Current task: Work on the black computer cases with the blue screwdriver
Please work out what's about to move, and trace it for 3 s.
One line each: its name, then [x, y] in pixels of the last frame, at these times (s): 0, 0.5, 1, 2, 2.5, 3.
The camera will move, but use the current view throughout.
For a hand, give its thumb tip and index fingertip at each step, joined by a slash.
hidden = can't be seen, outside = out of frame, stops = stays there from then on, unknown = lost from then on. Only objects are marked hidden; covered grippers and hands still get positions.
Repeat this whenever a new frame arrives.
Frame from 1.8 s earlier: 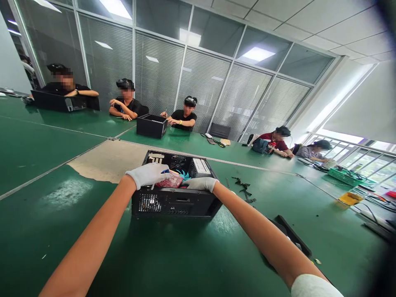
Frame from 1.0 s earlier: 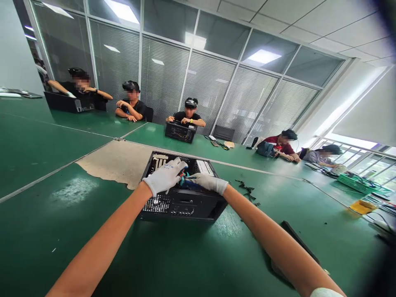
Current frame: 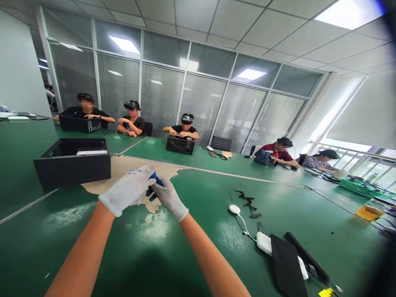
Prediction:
blue screwdriver: [157, 180] [182, 175] [184, 175] [181, 176] [184, 178] [187, 180]
left hand: [149, 184]/[155, 181] [181, 178]/[183, 179] unknown

